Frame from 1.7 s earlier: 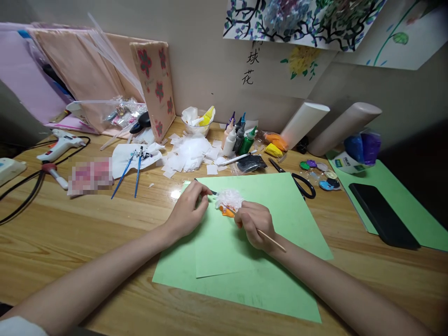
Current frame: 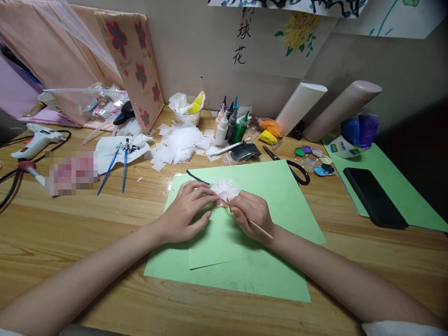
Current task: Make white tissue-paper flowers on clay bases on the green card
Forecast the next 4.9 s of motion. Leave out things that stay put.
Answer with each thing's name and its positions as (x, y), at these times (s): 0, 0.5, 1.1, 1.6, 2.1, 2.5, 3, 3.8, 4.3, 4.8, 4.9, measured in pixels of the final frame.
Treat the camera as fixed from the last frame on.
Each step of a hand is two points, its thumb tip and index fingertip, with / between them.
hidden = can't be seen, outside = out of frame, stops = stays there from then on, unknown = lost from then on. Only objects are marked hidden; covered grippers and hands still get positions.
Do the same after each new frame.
wooden craft stick: (252, 223) (252, 212) (263, 218) (258, 196) (260, 187) (257, 188) (257, 187) (258, 186) (253, 201) (239, 197) (241, 197)
pile of white tissue squares: (178, 145) (178, 145) (178, 145) (178, 145) (178, 145) (188, 154) (191, 155) (188, 160) stops
white tissue square: hidden hidden hidden hidden hidden hidden hidden (170, 169) (219, 196) stops
left hand: (210, 213)/(224, 201) (208, 208)/(213, 204) (205, 200)/(206, 204) (203, 187)/(210, 173) (207, 165)/(212, 158) (197, 175)/(198, 162) (186, 170)/(187, 172) (183, 163)/(184, 163) (212, 204)/(216, 207) (210, 210)/(210, 208) (206, 208)/(207, 209)
right hand: (233, 208)/(230, 215) (232, 195)/(231, 208) (244, 198)/(240, 217) (252, 176)/(245, 199) (253, 169)/(246, 189) (251, 170)/(245, 191) (250, 170)/(245, 189) (248, 172)/(244, 182) (235, 199)/(232, 197) (226, 199)/(220, 199) (228, 197)/(221, 197)

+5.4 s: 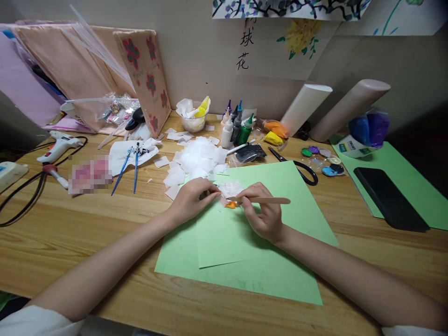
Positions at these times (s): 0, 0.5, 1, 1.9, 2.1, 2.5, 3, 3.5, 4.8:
wooden craft stick: (259, 200) (243, 199) (247, 198) (243, 201) (242, 199) (243, 197) (242, 196) (255, 198) (249, 193)
white tissue square: hidden hidden hidden hidden hidden hidden hidden (189, 175) (227, 214)
left hand: (219, 194)/(219, 194) (220, 192)/(219, 192) (216, 188)/(215, 195) (215, 185)/(216, 190) (216, 194)/(216, 193) (217, 199)/(216, 197) (218, 192)/(215, 194) (193, 180)/(190, 175) (224, 209)/(223, 212)
right hand: (243, 199)/(236, 201) (232, 201)/(225, 200) (234, 198)/(227, 199) (233, 201)/(226, 202) (231, 199)/(225, 201) (233, 198)/(227, 199) (232, 197)/(226, 199) (242, 197)/(235, 199) (237, 195)/(232, 199)

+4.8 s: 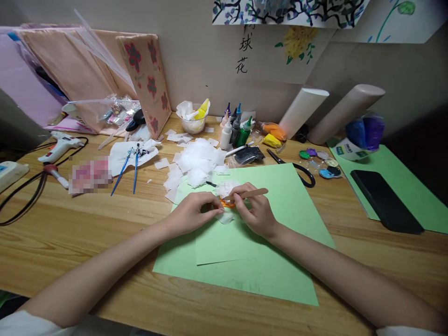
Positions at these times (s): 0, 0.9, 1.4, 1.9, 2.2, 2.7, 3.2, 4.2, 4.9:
wooden craft stick: (246, 194) (242, 199) (244, 202) (245, 199) (247, 197) (252, 201) (259, 201) (247, 197) (242, 203)
white tissue square: (225, 215) (223, 199) (224, 200) (224, 200) (225, 198) hidden hidden hidden hidden
white tissue square: hidden hidden hidden hidden hidden (192, 178) (205, 179) (228, 212) (225, 199)
left hand: (222, 210)/(221, 213) (219, 196)/(218, 196) (218, 195)/(218, 197) (218, 195)/(218, 197) (214, 192)/(215, 194) (191, 176)/(187, 176) (203, 184)/(200, 186) (222, 205)/(220, 207) (219, 195)/(219, 197)
right hand: (235, 196)/(231, 200) (233, 199)/(227, 201) (233, 199)/(227, 202) (233, 197)/(227, 199) (235, 198)/(228, 200) (240, 200)/(232, 202) (245, 200)/(236, 202) (235, 196)/(230, 197) (234, 202)/(228, 204)

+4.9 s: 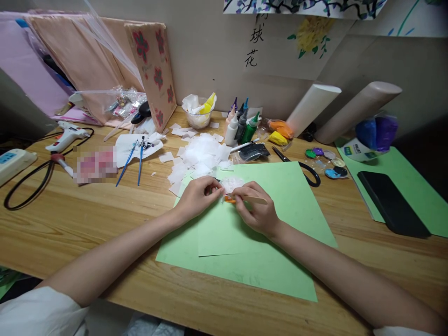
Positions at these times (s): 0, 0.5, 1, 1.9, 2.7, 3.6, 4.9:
wooden craft stick: (246, 198) (244, 194) (246, 194) (258, 198) (258, 197) (260, 199) (251, 190)
white tissue square: hidden hidden hidden (201, 174) (195, 165) (201, 169) (228, 193)
left hand: (223, 189)/(222, 192) (223, 190)/(222, 191) (223, 190)/(222, 191) (205, 178)/(202, 173) (193, 172)/(193, 160) (193, 170)/(197, 161) (221, 193)/(222, 189)

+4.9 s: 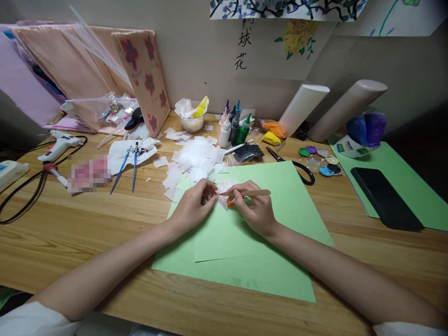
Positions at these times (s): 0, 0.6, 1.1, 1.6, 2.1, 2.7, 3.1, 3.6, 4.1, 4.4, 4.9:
wooden craft stick: (245, 193) (243, 196) (243, 198) (241, 197) (244, 198) (249, 200) (252, 203) (243, 201) (243, 196) (256, 204) (244, 200)
white tissue square: hidden hidden hidden hidden hidden (171, 194) (173, 197) (190, 198) (224, 210) (219, 205) (221, 203)
left hand: (216, 197)/(216, 192) (215, 195)/(217, 190) (216, 195)/(217, 190) (216, 196)/(216, 191) (215, 196)/(217, 190) (178, 183)/(176, 181) (174, 189)/(174, 189) (188, 193)/(186, 195) (221, 205)/(219, 206) (218, 198)/(217, 200) (219, 196)/(217, 197)
right hand: (236, 193)/(229, 197) (233, 197)/(226, 200) (233, 197)/(226, 201) (232, 196)/(226, 200) (232, 196)/(226, 201) (237, 199)/(229, 201) (239, 200)/(231, 201) (233, 201)/(227, 206) (232, 196)/(225, 199) (244, 201)/(234, 205) (235, 199)/(228, 202)

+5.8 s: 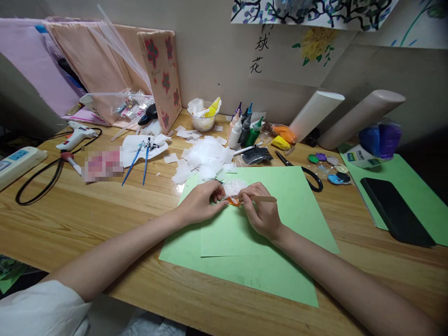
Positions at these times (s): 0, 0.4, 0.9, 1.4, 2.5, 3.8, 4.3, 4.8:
wooden craft stick: (253, 198) (251, 195) (253, 196) (264, 200) (262, 191) (262, 212) (251, 204) (258, 203)
white tissue square: hidden hidden hidden hidden (208, 177) (232, 206) (232, 199) (233, 197)
left hand: (229, 202)/(225, 199) (227, 199)/(224, 199) (227, 198)/(224, 199) (206, 179)/(203, 171) (206, 172)/(206, 175) (226, 198)/(224, 200) (227, 197)/(224, 199) (224, 193)/(222, 198)
right hand: (244, 196)/(237, 201) (241, 194)/(235, 198) (242, 193)/(236, 197) (252, 197)/(244, 201) (255, 189)/(246, 198) (248, 207)/(239, 213) (240, 203)/(234, 205) (245, 199)/(239, 203)

